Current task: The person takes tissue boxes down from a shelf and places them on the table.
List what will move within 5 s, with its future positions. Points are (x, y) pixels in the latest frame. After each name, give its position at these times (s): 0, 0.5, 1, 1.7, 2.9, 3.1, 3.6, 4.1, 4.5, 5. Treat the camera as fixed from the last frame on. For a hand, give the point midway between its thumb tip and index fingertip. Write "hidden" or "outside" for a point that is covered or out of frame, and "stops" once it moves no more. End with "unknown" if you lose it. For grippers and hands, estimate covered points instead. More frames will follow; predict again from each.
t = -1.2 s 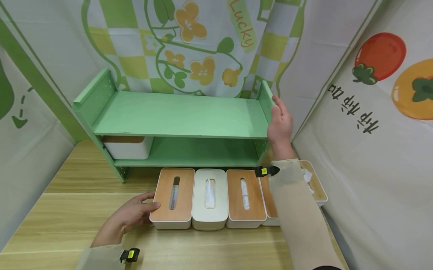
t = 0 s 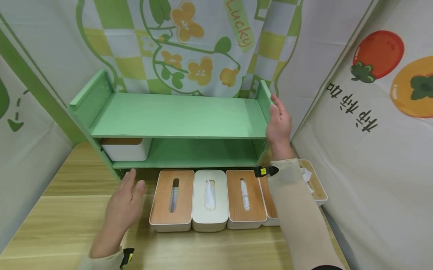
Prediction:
wood-lidded tissue box with yellow pack inside: (126, 147) (126, 147) (128, 146) (128, 148) (131, 153) (131, 156) (134, 156) (133, 156) stops
left hand: (135, 174) (133, 156) (137, 150) (144, 151) (147, 149) (148, 151) (133, 152) (106, 155) (109, 159) (108, 155)

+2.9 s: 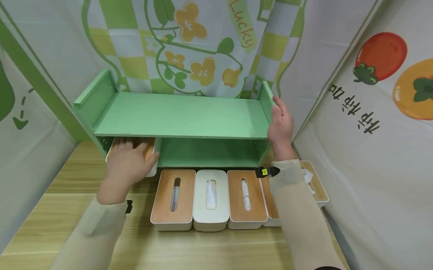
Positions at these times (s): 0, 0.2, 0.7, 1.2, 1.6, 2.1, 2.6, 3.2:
wood-lidded tissue box with yellow pack inside: (133, 152) (133, 155) (136, 155) (136, 155) (135, 156) (133, 157) (134, 159) (130, 168)
left hand: (149, 148) (151, 150) (135, 151) (109, 154) (112, 157) (111, 153) (113, 157) (111, 169)

